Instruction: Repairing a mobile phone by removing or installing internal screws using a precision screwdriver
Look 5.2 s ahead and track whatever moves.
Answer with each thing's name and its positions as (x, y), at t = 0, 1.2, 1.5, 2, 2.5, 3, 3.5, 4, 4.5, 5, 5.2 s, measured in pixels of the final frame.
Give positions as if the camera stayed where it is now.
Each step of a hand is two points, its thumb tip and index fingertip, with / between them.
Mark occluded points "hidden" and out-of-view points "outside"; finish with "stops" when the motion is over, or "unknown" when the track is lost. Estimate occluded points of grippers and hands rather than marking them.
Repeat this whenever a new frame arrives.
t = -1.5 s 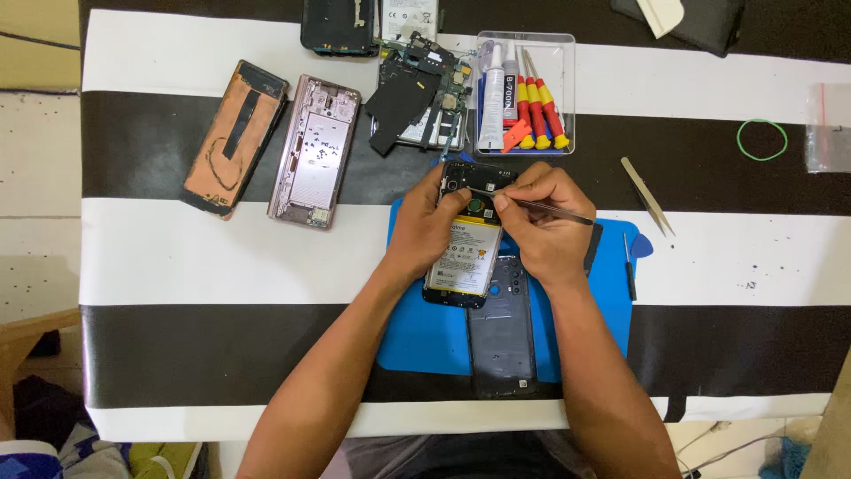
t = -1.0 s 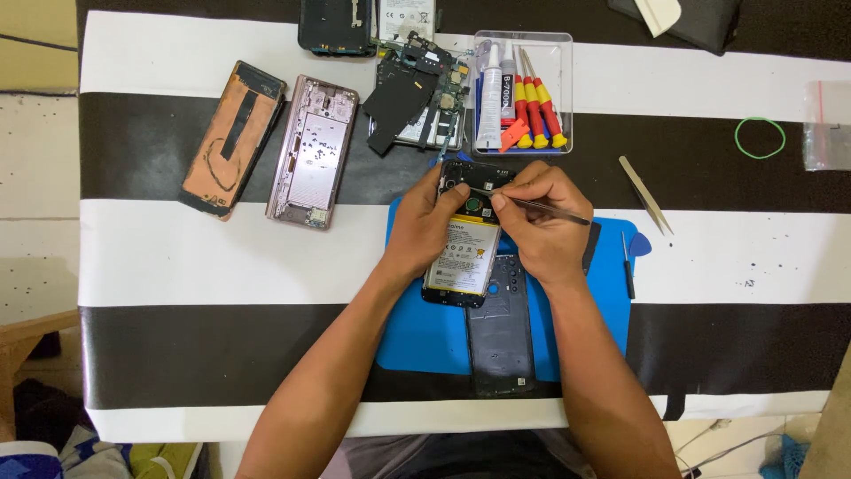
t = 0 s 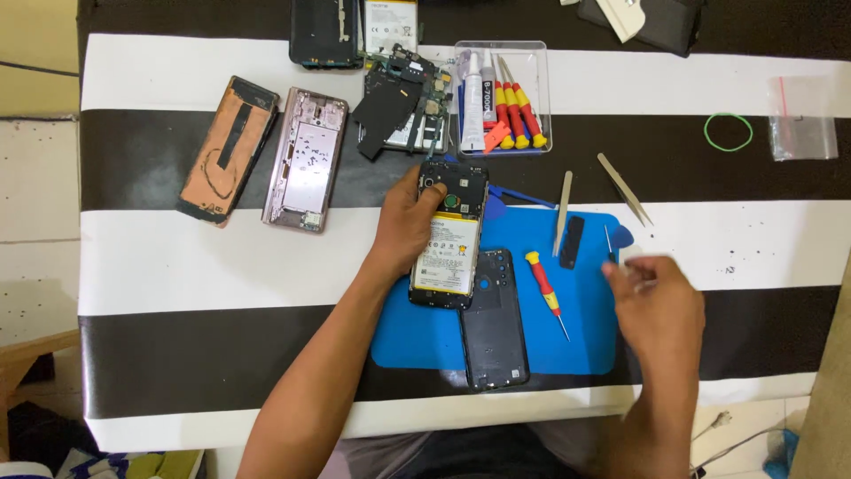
red and yellow precision screwdriver: (545, 290) (539, 138) (518, 152) (519, 150) (490, 170) (494, 167) (478, 171) (480, 174) (482, 176) (485, 176) (477, 178)
left hand: (441, 185)/(447, 186) (452, 199)/(458, 192) stops
right hand: (607, 268)/(628, 268) (552, 132)/(596, 86) (542, 143)/(583, 115) (541, 145)/(582, 113) (498, 174)/(526, 142) (478, 174)/(528, 146) (466, 184)/(508, 158) (469, 190)/(499, 160) (472, 183)/(511, 158) (470, 192)/(512, 164) (467, 186)/(504, 165)

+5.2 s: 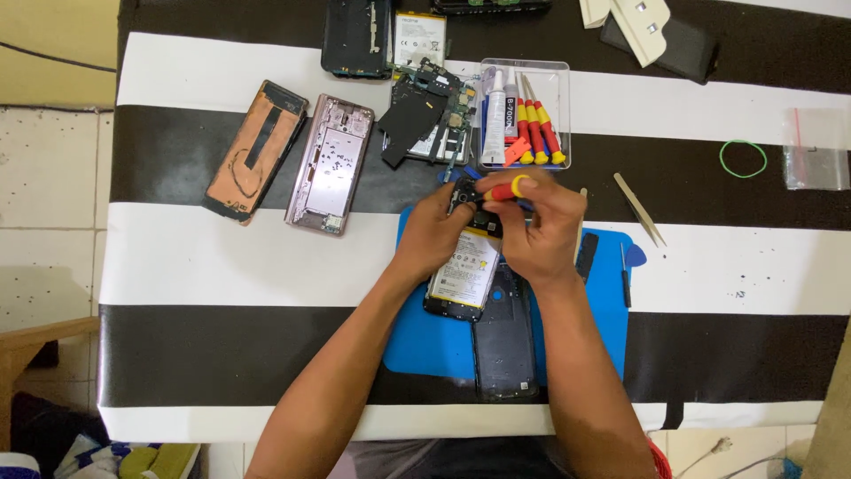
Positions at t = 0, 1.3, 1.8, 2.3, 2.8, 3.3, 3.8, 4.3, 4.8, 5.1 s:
red and yellow precision screwdriver: (500, 192) (505, 183) (497, 185) (493, 186) (641, 204) (592, 313) (548, 302) (542, 306) (547, 308) (559, 300)
left hand: (472, 205)/(477, 207) (472, 210)/(479, 208) (468, 204)/(476, 199) (463, 211)/(471, 208) (463, 203)/(474, 204) (471, 197)/(477, 200) (466, 196)/(474, 195) (467, 200)/(477, 193) (467, 196)/(475, 188) (467, 197)/(476, 186)
right hand: (488, 198)/(527, 180) (492, 191)/(526, 160) (476, 190)/(518, 162) (488, 190)/(509, 164) (594, 204)/(741, 198) (565, 325)/(648, 289) (527, 313)/(601, 279) (523, 318)/(587, 284) (526, 319)/(599, 287) (540, 309)/(616, 278)

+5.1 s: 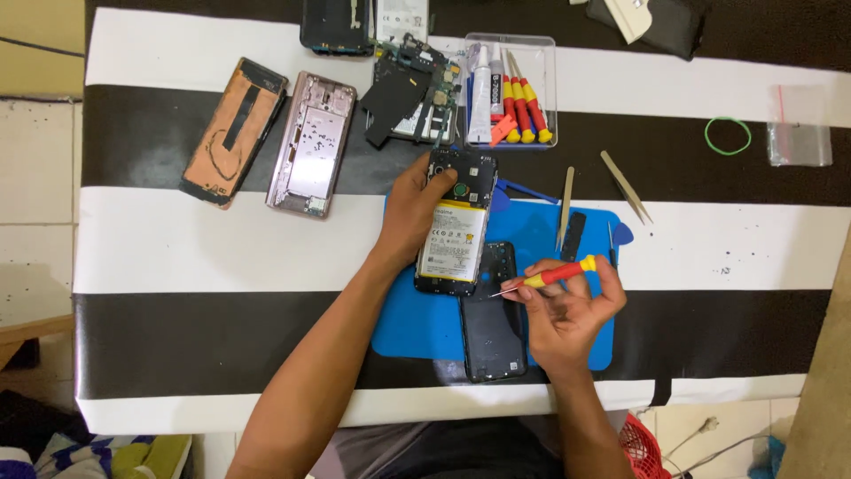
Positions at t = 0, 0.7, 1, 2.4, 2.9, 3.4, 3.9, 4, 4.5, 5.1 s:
red and yellow precision screwdriver: (547, 277) (574, 138) (554, 142) (547, 147) (540, 154) (517, 165) (511, 164) (494, 167) (505, 163) (510, 167)
right hand: (527, 286)/(602, 253) (546, 146)/(639, 111) (528, 150)/(614, 118) (523, 153)/(608, 124) (516, 160)/(609, 132) (497, 168)/(569, 148) (490, 168)/(543, 158) (477, 174)/(517, 154) (491, 165)/(531, 151) (484, 175)/(546, 159)

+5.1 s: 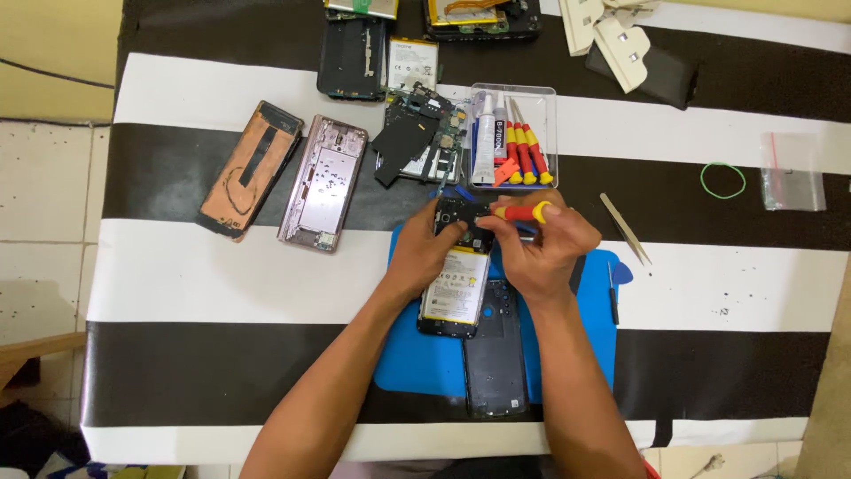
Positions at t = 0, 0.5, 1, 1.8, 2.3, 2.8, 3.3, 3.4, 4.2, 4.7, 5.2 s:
opened black phone with exposed battery: (456, 269) (457, 269) (458, 269) (457, 270) (457, 271) (458, 271) (456, 272) (456, 273) (457, 285) (436, 255) (438, 255)
red and yellow precision screwdriver: (515, 213) (508, 210) (515, 209) (510, 214) (513, 206) (515, 206) (519, 211) (513, 214) (544, 230) (516, 297) (518, 291)
left hand: (464, 222)/(464, 219) (466, 224)/(468, 222) (468, 225)/(468, 223) (470, 222)/(469, 224) (470, 220)/(469, 224) (470, 219)/(468, 223) (472, 223)/(469, 228) (470, 221)/(467, 226) (471, 238)/(468, 234) (440, 205)/(439, 210) (441, 207)/(442, 208)
right hand: (489, 218)/(548, 208) (496, 212)/(533, 197) (501, 214)/(543, 196) (493, 217)/(536, 206) (495, 215)/(544, 197) (494, 214)/(540, 193) (505, 215)/(547, 201) (495, 214)/(538, 203) (523, 230)/(589, 217) (503, 316)/(538, 266) (503, 310)/(542, 260)

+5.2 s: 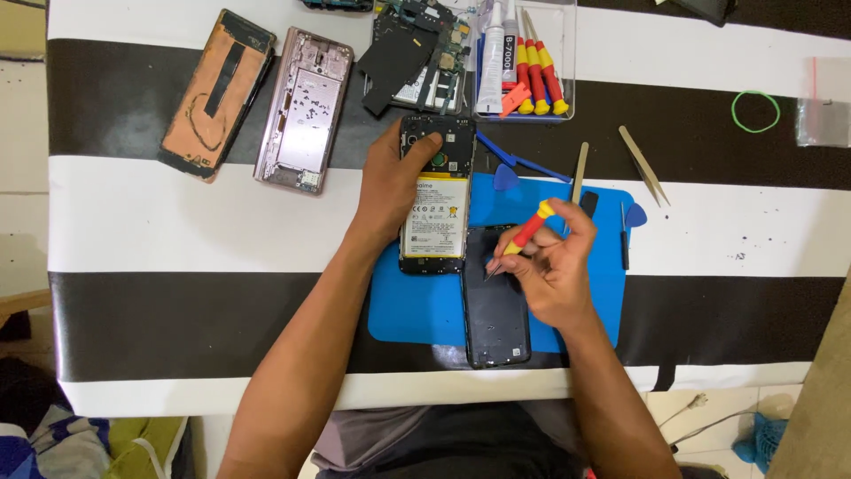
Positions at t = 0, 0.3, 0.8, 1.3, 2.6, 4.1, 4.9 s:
opened black phone with exposed battery: (435, 196) (436, 196) (455, 209) (452, 208) (454, 214) (451, 205) (454, 206)
red and yellow precision screwdriver: (523, 236) (557, 219) (563, 145) stops
left hand: (438, 139)/(438, 142) (439, 136)/(439, 141) (461, 165)/(452, 155) (471, 174)/(449, 159) (475, 176)/(454, 158) (483, 179)/(459, 154) (487, 182)/(463, 151)
right hand: (505, 256)/(550, 200) (535, 233)/(612, 178) (552, 148)/(633, 113) (549, 145)/(625, 113) stops

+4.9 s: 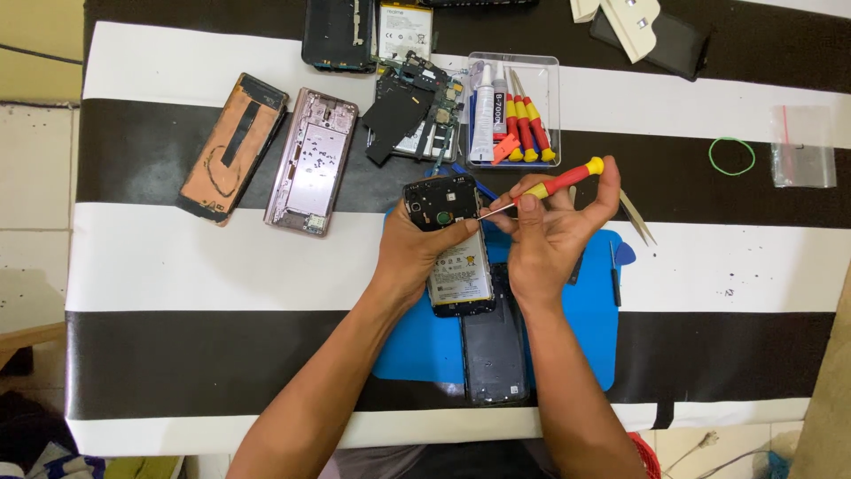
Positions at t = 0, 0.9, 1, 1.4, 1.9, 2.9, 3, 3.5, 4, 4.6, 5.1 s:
red and yellow precision screwdriver: (545, 188) (545, 190) (545, 190) (545, 191) (544, 190) (543, 200) (540, 205) (536, 196) (519, 207) (527, 200) (517, 212)
left hand: (481, 224)/(459, 195) (480, 223)/(459, 197) (479, 225)/(458, 200) (476, 226)/(455, 199) (475, 224)/(457, 196) (478, 221)/(452, 202) (476, 221)/(452, 203) (466, 213)/(445, 196) stops
right hand: (533, 190)/(610, 161) (531, 192)/(609, 166) (531, 193)/(609, 167) (530, 192)/(611, 167) (529, 193)/(610, 167) (518, 199)/(616, 184) (514, 206)/(616, 193) (513, 197)/(602, 178) (510, 216)/(548, 199) (510, 205)/(561, 196) (498, 217)/(555, 209)

